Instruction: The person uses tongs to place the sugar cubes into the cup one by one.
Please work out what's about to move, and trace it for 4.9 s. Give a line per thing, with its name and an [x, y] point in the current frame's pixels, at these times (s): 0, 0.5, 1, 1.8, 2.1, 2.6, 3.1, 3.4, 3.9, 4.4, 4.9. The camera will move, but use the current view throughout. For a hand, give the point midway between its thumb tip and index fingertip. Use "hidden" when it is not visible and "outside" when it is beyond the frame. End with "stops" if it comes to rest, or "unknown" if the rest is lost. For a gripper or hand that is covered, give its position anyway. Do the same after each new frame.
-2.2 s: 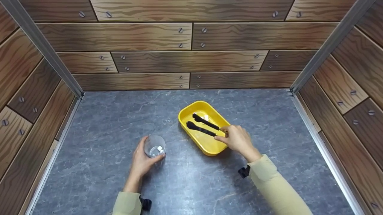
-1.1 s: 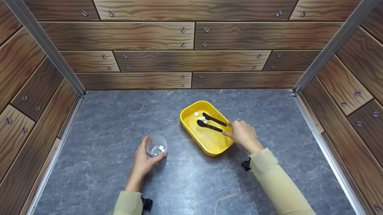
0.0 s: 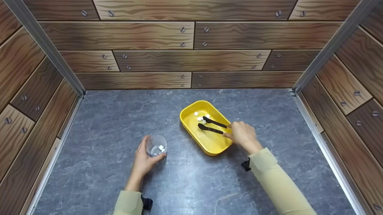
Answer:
black tongs: [216, 127] [216, 127] [216, 128] [217, 127] [217, 128] [217, 130] [216, 128] [212, 127] [197, 131] [181, 139] [187, 132]
right hand: [230, 134] [230, 133] [230, 136] [230, 134] [230, 134] [231, 138] [231, 136] [227, 135] [214, 141] [202, 148] [206, 142]

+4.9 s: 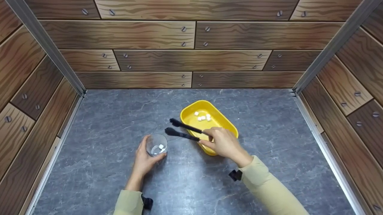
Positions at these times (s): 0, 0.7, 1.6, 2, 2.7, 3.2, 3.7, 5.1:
black tongs: [188, 132] [212, 124] [219, 124] [219, 125] [219, 125] [219, 125] [219, 127] [216, 129]
right hand: [206, 141] [228, 132] [233, 132] [233, 133] [233, 134] [233, 135] [233, 136] [231, 137]

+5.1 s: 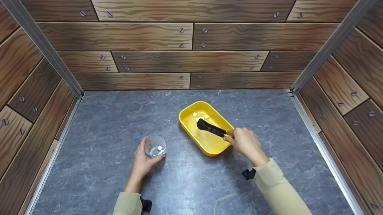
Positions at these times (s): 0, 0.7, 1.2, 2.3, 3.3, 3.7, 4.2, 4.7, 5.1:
black tongs: [214, 130] [196, 136] [179, 140] [209, 127] [209, 125] [207, 124] stops
right hand: [229, 138] [214, 147] [201, 151] [225, 136] [224, 133] stops

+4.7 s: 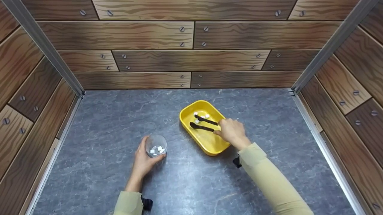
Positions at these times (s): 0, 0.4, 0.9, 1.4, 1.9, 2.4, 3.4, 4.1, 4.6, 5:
black tongs: [206, 125] [206, 125] [208, 125] [209, 126] [212, 126] [208, 127] [178, 141] [197, 128] [208, 123] [212, 121]
right hand: [222, 133] [222, 134] [223, 134] [224, 135] [226, 134] [224, 138] [199, 151] [214, 137] [224, 131] [227, 129]

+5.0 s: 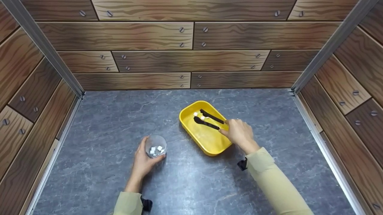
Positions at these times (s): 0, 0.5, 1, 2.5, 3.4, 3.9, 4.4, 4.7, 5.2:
black tongs: [212, 121] [212, 122] [212, 123] [214, 123] [215, 125] [200, 131] [179, 139] [183, 134] [200, 127]
right hand: [227, 129] [226, 130] [226, 131] [228, 133] [229, 135] [215, 140] [201, 150] [203, 148] [216, 136]

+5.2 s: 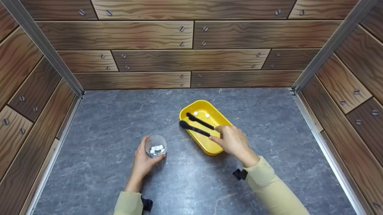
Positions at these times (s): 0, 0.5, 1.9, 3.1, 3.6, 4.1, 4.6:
black tongs: [200, 127] [213, 122] [216, 120] [217, 121] [217, 122] [215, 123] [210, 127]
right hand: [217, 136] [228, 130] [230, 131] [232, 130] [232, 132] [229, 134] [225, 136]

